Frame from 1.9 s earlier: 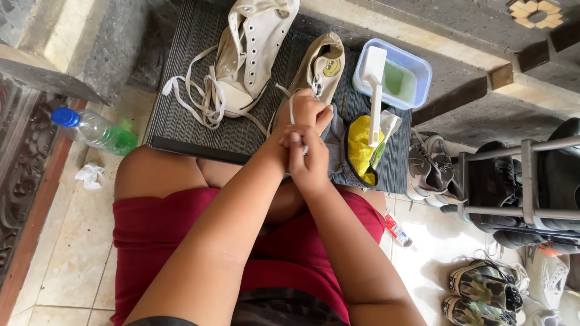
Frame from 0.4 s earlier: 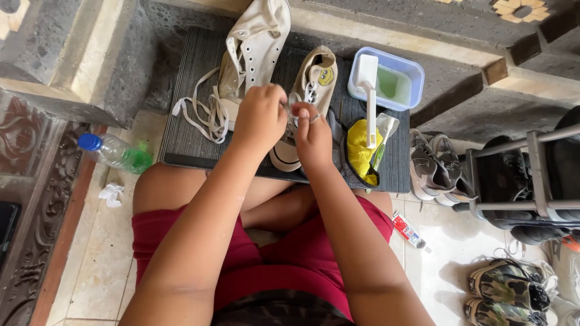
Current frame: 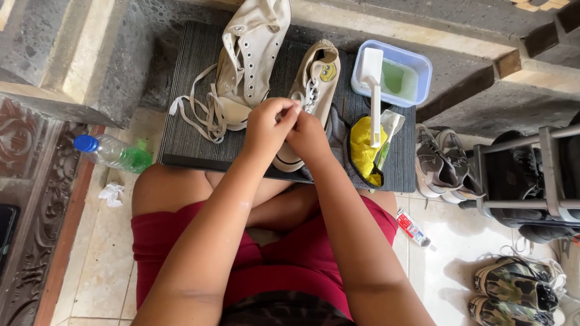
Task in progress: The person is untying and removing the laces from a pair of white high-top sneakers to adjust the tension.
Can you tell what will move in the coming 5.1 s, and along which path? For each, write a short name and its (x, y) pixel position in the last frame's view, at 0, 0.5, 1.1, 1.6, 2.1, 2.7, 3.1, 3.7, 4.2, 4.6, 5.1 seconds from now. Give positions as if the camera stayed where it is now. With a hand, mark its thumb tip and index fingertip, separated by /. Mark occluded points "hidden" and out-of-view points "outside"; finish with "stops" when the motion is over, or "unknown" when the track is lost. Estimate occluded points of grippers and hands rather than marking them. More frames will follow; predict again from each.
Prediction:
white high-top sneaker, laced: (314, 88) (314, 70) (319, 73) (320, 71) (319, 72) stops
white shoelace, threaded: (306, 101) (295, 70) (312, 80) (316, 83) stops
left hand: (298, 107)/(297, 104) (288, 73)/(289, 69) (305, 83)/(307, 77) (314, 85)/(313, 81) stops
right hand: (281, 124)/(286, 124) (312, 80)/(318, 78) (323, 85)/(327, 81) (321, 86)/(326, 80) (322, 86)/(323, 76) (321, 88)/(322, 78) stops

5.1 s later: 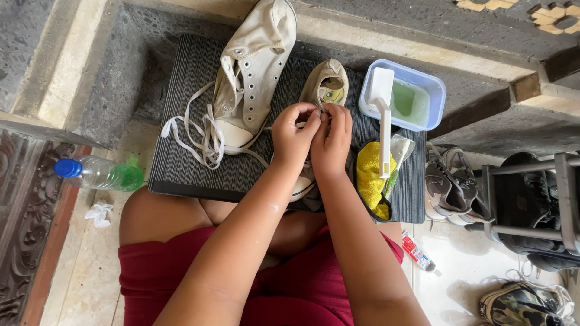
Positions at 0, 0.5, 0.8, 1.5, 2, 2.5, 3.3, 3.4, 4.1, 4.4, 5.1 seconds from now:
white high-top sneaker, laced: (323, 97) (323, 95) (324, 96) (325, 96) (326, 96) (323, 97) (324, 97) (325, 96) (323, 145) (320, 150) (323, 137)
white shoelace, threaded: (322, 110) (318, 109) (316, 109) (316, 110) (318, 110) (320, 111) (331, 115) (336, 116) (355, 113) (363, 114) (378, 115)
left hand: (318, 110)/(318, 107) (314, 109)/(315, 104) (308, 110)/(301, 87) (306, 110)/(298, 78) (318, 109)/(315, 92) (305, 104)/(307, 95) (307, 103)/(311, 90) (305, 105)/(310, 90) (336, 91)/(345, 86) (356, 98)/(367, 93) (335, 100)/(340, 92)
right hand: (328, 114)/(325, 106) (326, 113)/(322, 102) (324, 113)/(321, 101) (324, 114)/(326, 105) (326, 116)/(326, 113) (333, 117)/(336, 112) (331, 116)/(332, 113) (340, 116)/(337, 116) (368, 122)/(360, 108) (338, 111)/(345, 96) (396, 92)/(388, 82)

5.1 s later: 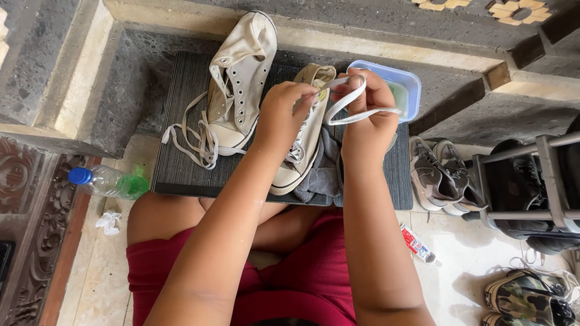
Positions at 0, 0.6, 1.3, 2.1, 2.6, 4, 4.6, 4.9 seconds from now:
white high-top sneaker, laced: (305, 131) (302, 144) (303, 125) (302, 129) (302, 129) (305, 98) (323, 57) (330, 49)
white shoelace, threaded: (344, 103) (317, 113) (329, 131) (338, 102) (330, 118) (318, 83) stops
left hand: (313, 97)/(316, 90) (319, 81)/(329, 76) (308, 124)/(310, 109) (287, 104)/(288, 105) (284, 111)/(284, 113) (292, 149)/(278, 132) (308, 112)/(289, 90) (310, 108)/(290, 86)
right hand: (356, 82)/(350, 74) (315, 116)/(322, 107) (321, 109)/(311, 123) (356, 95)/(336, 94) (344, 101)/(329, 105) (309, 132)/(330, 122) (312, 118)/(337, 112) (316, 114)/(341, 109)

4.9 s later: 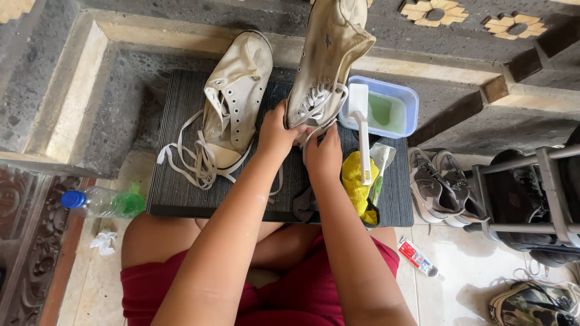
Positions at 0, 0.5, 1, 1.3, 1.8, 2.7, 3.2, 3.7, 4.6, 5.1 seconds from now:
white shoelace, threaded: (316, 102) (316, 102) (316, 102) (311, 103) (318, 111) (305, 123) (302, 126) (306, 124) stops
left hand: (306, 123)/(286, 101) (305, 119)/(281, 97) (297, 133)/(278, 102) (299, 148)/(287, 125) (309, 154)/(310, 153) (279, 168)/(283, 165) (273, 155)/(276, 147) (277, 168)/(278, 155) (284, 164)/(282, 158) (284, 166)/(282, 159)
right hand: (312, 130)/(337, 124) (313, 127)/(334, 119) (322, 133)/(340, 121) (307, 138)/(322, 123) (314, 134)/(313, 145) (293, 156)/(288, 161) (292, 156)/(291, 161) (291, 158)/(293, 158) stops

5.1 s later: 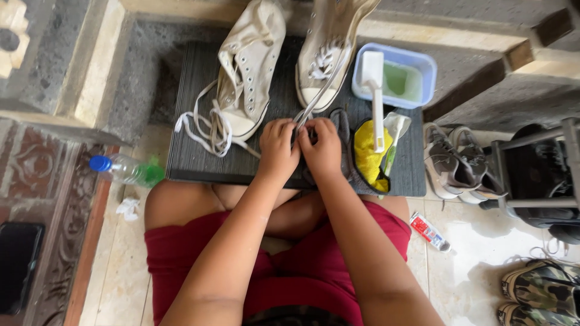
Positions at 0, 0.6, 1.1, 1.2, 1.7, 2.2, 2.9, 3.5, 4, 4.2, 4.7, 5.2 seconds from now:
right hand: (302, 128)/(308, 129) (303, 126)/(305, 129) (302, 127)/(306, 130) (303, 126)/(306, 130) (303, 126)/(305, 130) (302, 129)/(304, 131) (304, 129)/(309, 130) (302, 131)/(305, 132) (300, 132)/(304, 134) (300, 132)/(304, 134) (301, 130)/(305, 134) (319, 120)/(324, 119)

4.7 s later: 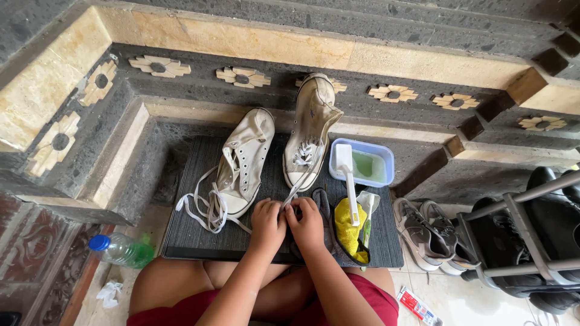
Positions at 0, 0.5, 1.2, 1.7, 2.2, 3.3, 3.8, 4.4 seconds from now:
left hand: (283, 211)/(283, 209) (277, 204)/(280, 199) (246, 198)/(230, 185) (251, 201)/(222, 185) (253, 203)/(224, 185) (262, 197)/(230, 184) (249, 191)/(251, 187) (271, 186)/(273, 183)
right hand: (289, 204)/(291, 208) (303, 196)/(307, 195) (292, 190)/(299, 185) (280, 198)/(286, 194) (280, 200)/(286, 196) (269, 206)/(275, 199) (262, 208)/(270, 193) (255, 208)/(251, 205)

